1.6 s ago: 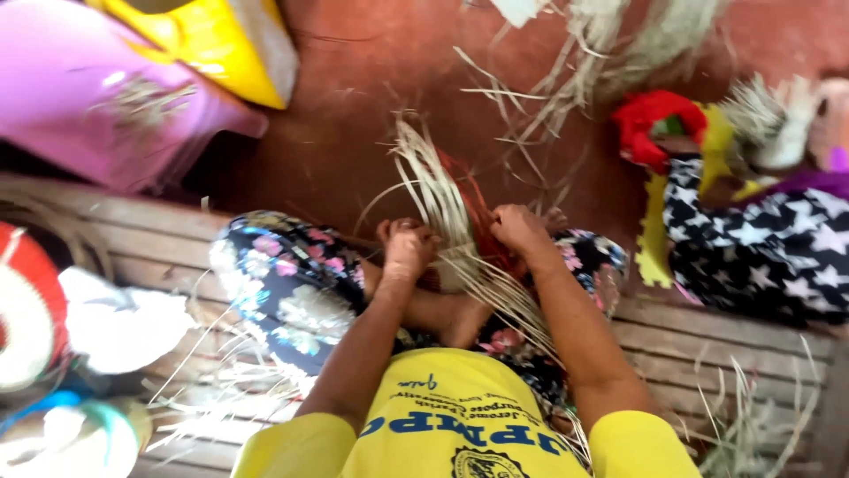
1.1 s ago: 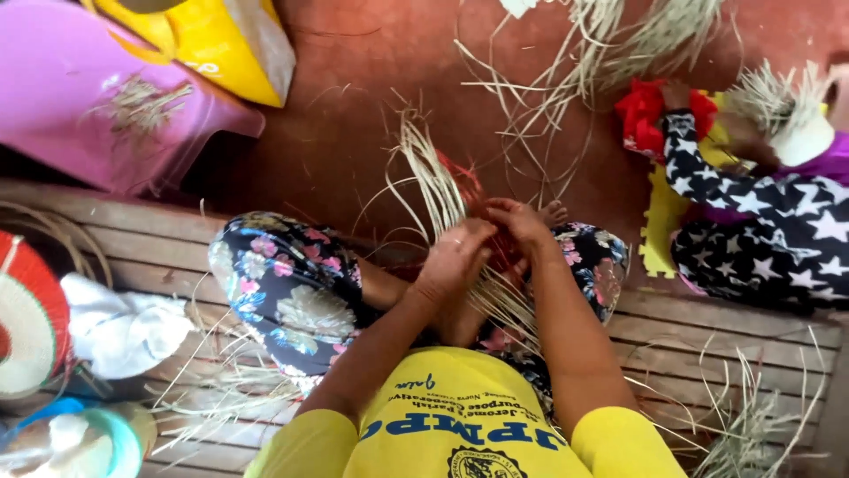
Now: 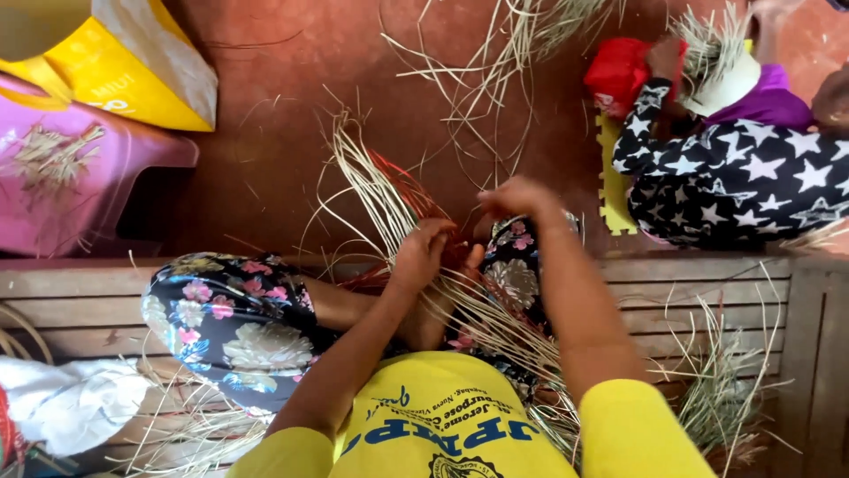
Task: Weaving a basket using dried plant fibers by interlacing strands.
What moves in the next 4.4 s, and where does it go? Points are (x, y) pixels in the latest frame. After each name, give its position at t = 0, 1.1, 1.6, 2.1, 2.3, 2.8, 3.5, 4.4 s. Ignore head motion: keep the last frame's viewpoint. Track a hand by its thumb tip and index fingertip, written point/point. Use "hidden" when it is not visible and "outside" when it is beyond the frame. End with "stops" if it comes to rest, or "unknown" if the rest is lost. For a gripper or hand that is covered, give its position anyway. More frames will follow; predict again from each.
left hand: (448, 240)/(456, 226) (448, 229)/(440, 229) (435, 214)/(425, 218) (459, 227)/(446, 221) (449, 237)/(435, 232) (434, 213)/(423, 216) (439, 220)/(427, 224) (449, 228)/(442, 221)
right hand: (483, 194)/(490, 207) (424, 239)/(426, 239) (438, 211)/(442, 215) (583, 136)/(580, 137) (408, 241)/(407, 252) (448, 202)/(450, 200) (444, 194)/(441, 199) (441, 208)/(450, 227)

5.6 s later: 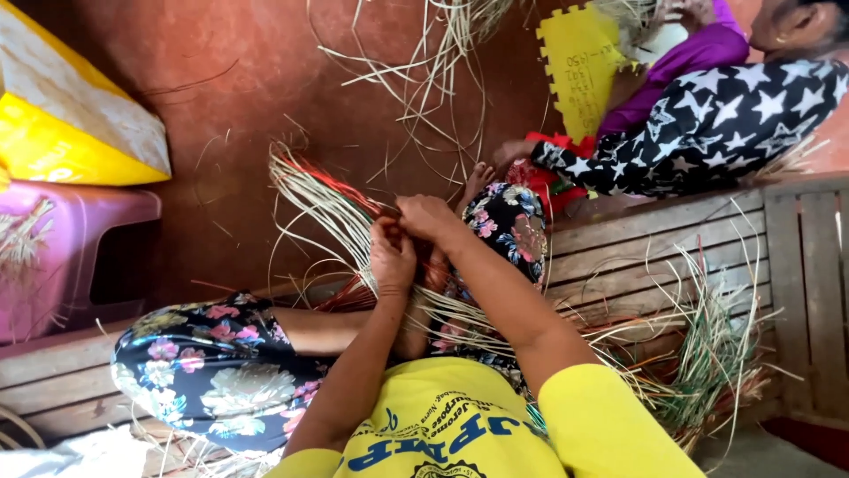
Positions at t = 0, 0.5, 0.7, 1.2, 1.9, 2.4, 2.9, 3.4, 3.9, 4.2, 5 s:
left hand: (407, 238)/(393, 222) (408, 237)/(396, 224) (411, 236)/(398, 228) (418, 236)/(404, 228) (402, 227)/(399, 226) (391, 217)/(376, 211) (393, 241)/(395, 245) (361, 277)/(359, 267) (360, 274)/(362, 266) (330, 258)/(337, 250) (327, 253)/(325, 257)
right hand: (402, 218)/(402, 214) (387, 222)/(384, 213) (393, 217)/(393, 208) (498, 130)/(501, 128) (344, 251)/(326, 241) (418, 195)/(443, 169) (310, 357)/(303, 349) (418, 209)/(421, 205) stops

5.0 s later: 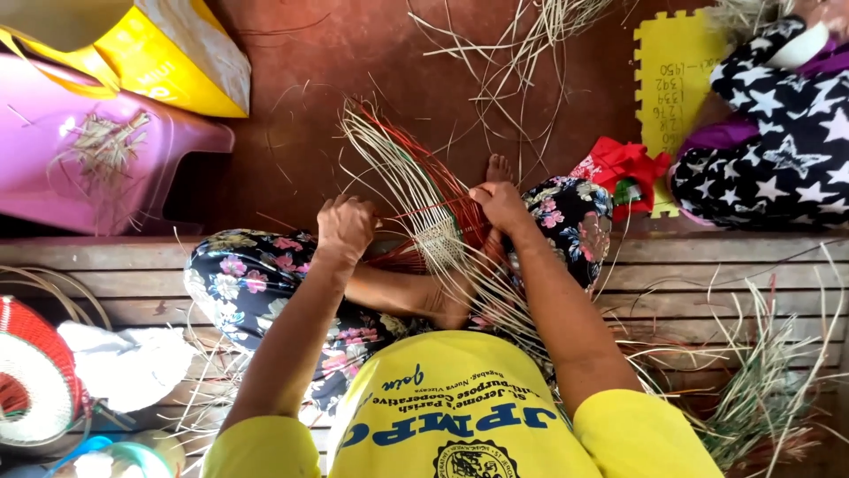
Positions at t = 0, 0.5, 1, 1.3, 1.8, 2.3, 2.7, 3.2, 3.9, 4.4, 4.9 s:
partly woven basket with cream and red fiber strands: (444, 231) (446, 233) (450, 239) (442, 237) (438, 245) (442, 240) (443, 233) (443, 228) (427, 224) (429, 226) (421, 236)
left hand: (374, 216)/(372, 219) (394, 228)/(403, 224) (376, 244)/(377, 243) (174, 255)/(157, 241) (225, 347)/(214, 350) (414, 233)/(398, 228) (412, 218)/(406, 220) (411, 213)/(407, 210) (413, 211)/(403, 205) (426, 226)/(419, 221) (427, 229)/(415, 224)
right hand: (473, 193)/(472, 193) (473, 197)/(472, 199) (480, 195)/(482, 196) (473, 203)/(476, 208) (469, 202)/(470, 205) (473, 202)/(474, 203) (475, 195)/(475, 196) (475, 200)/(480, 194) (422, 227)/(416, 220) (391, 204)/(389, 201) (285, 33)/(288, 42)

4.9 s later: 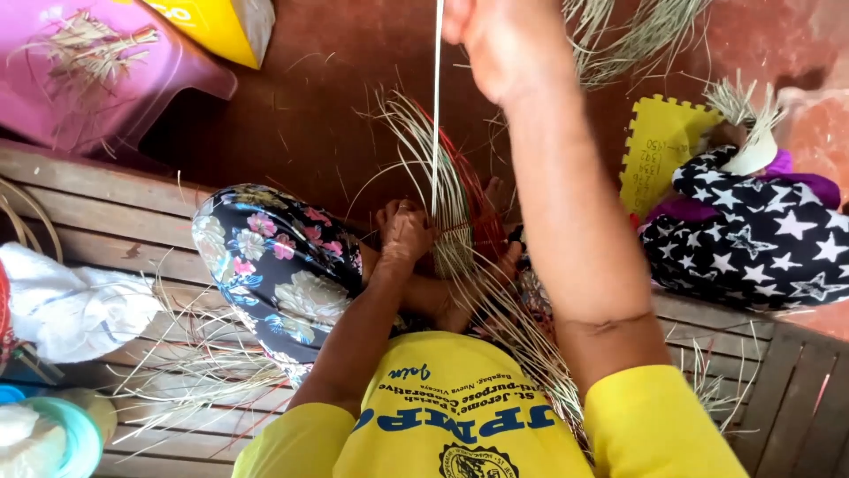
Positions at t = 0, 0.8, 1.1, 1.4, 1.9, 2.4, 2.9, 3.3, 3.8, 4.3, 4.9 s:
partly woven basket with cream and red fiber strands: (454, 236) (452, 233) (452, 231) (451, 230) (458, 234) (450, 229) (447, 236) (451, 243) (444, 246) (439, 241) (433, 243)
left hand: (438, 230)/(425, 221) (444, 224)/(434, 222) (448, 222)/(436, 220) (447, 222)/(437, 220) (439, 213)/(426, 217) (429, 226)/(421, 216) (421, 233)/(408, 220) (425, 231)/(419, 220) (430, 252)/(426, 244) (406, 245)/(400, 221) (413, 238)/(409, 233)
right hand: outside/(436, 7) (446, 222)/(446, 212) (451, 213)/(442, 214) (439, 174)/(432, 180) outside (479, 237)/(466, 217) (494, 91)/(512, 44) (479, 240)/(483, 220) (442, 246)/(452, 243) (444, 254)/(452, 257) (433, 242)/(449, 245)

